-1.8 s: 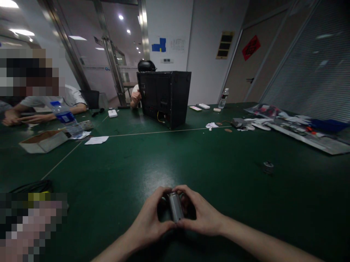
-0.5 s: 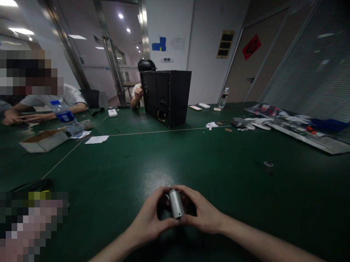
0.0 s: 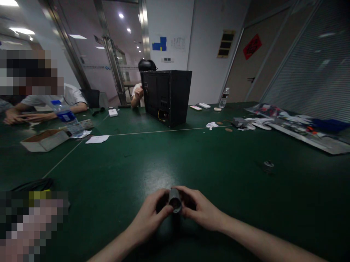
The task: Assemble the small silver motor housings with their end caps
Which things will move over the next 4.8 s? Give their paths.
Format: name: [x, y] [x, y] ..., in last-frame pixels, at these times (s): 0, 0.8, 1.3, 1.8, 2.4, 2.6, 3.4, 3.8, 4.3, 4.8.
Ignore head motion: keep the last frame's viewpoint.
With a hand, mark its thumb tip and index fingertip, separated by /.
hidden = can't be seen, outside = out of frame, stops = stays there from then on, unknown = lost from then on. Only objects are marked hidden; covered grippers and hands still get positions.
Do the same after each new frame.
large silver cylindrical motor: [175, 201] [175, 203] [174, 202] [174, 206] [174, 210] [174, 205] [170, 199] [170, 196] [267, 174] [293, 182]
small thin silver tool: [168, 196] [169, 197] hidden hidden hidden hidden [163, 193] [162, 190] [163, 191] [164, 192]
left hand: [175, 205]/[177, 200] [175, 220]/[177, 195] [173, 206]/[174, 190] [174, 209]/[174, 193] [177, 218]/[179, 211] [174, 214]/[177, 204] [173, 213]/[171, 191] [174, 214]/[168, 185] [175, 216]/[168, 186] [175, 217]/[169, 188]
right hand: [177, 214]/[171, 192] [178, 215]/[177, 191] [179, 225]/[172, 190] [178, 227]/[174, 195] [177, 211]/[177, 212] [181, 199]/[181, 201] [181, 205]/[175, 191] [171, 204]/[164, 185] [266, 173]/[270, 167] [287, 177]/[301, 171]

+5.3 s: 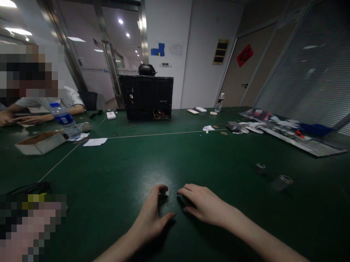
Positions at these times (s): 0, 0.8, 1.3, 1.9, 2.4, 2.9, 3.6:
small thin silver tool: [164, 194] [166, 204] [167, 204] [167, 205] [166, 204] [164, 202] [166, 204]
left hand: [172, 213]/[169, 191] [170, 210]/[172, 209] [170, 207]/[174, 207] [168, 207]/[174, 208] [168, 206]/[174, 207] stops
right hand: [187, 206]/[179, 197] [172, 205]/[174, 211] [173, 200]/[175, 210] [172, 206]/[175, 211] [171, 206]/[172, 209] [172, 202]/[171, 212] [172, 202]/[172, 209]

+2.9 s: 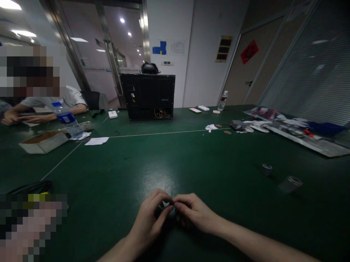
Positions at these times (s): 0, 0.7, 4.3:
right hand: [174, 204]/[172, 214] [173, 205]/[173, 212] [277, 166]/[285, 162]

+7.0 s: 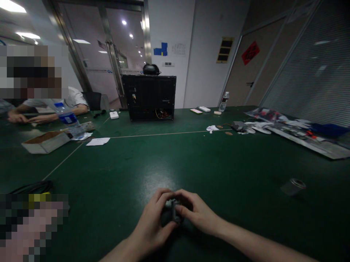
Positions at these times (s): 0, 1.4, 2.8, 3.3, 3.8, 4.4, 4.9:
small silver motor with vent slots: [176, 212] [175, 204] [175, 204] stops
left hand: [171, 222]/[179, 198] [170, 216]/[174, 196] stops
right hand: [175, 209]/[170, 203] [180, 215]/[172, 196] [181, 215]/[172, 195] [181, 216]/[171, 196] [181, 217]/[173, 197] [181, 215]/[174, 197] [182, 216]/[173, 201]

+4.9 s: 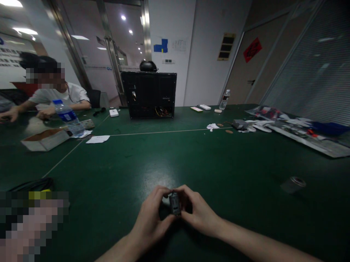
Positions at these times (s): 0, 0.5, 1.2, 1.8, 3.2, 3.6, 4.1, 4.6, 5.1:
small silver motor with vent slots: [175, 204] [176, 204] [176, 202] [175, 200] [174, 197] [174, 197] [174, 197] [174, 194] [174, 198]
left hand: [172, 213]/[174, 198] [173, 214]/[178, 195] [172, 212]/[174, 193] [172, 210]/[172, 190] [173, 210]/[173, 190] [172, 209]/[173, 188] [172, 208]/[173, 188] [172, 202]/[174, 189] [174, 208]/[176, 192]
right hand: [181, 213]/[172, 198] [182, 214]/[172, 197] [181, 213]/[175, 194] [182, 212]/[174, 192] [181, 211]/[174, 190] [182, 210]/[173, 190] [180, 210]/[172, 192] [176, 207]/[173, 194] [179, 208]/[172, 195]

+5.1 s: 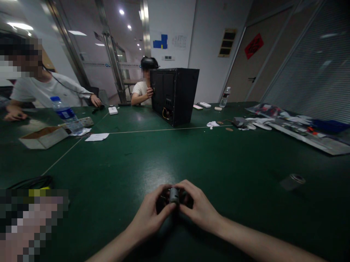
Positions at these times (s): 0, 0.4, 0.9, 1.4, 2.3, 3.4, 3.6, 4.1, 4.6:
small thin silver tool: hidden [164, 198] [164, 195] [164, 196] [164, 197] hidden hidden hidden [163, 188]
left hand: [174, 205]/[176, 189] [173, 211]/[174, 189] [172, 209]/[172, 188] [172, 206]/[172, 187] [171, 209]/[173, 190] [173, 207]/[178, 196] [171, 202]/[176, 194] [170, 200]/[174, 191] [165, 205]/[169, 186]
right hand: [178, 205]/[172, 192] [180, 207]/[171, 192] [180, 207]/[173, 188] [177, 204]/[172, 188] [183, 207]/[173, 189] [180, 199]/[174, 200] [182, 192]/[176, 190] [181, 195]/[178, 193] [172, 202]/[169, 190]

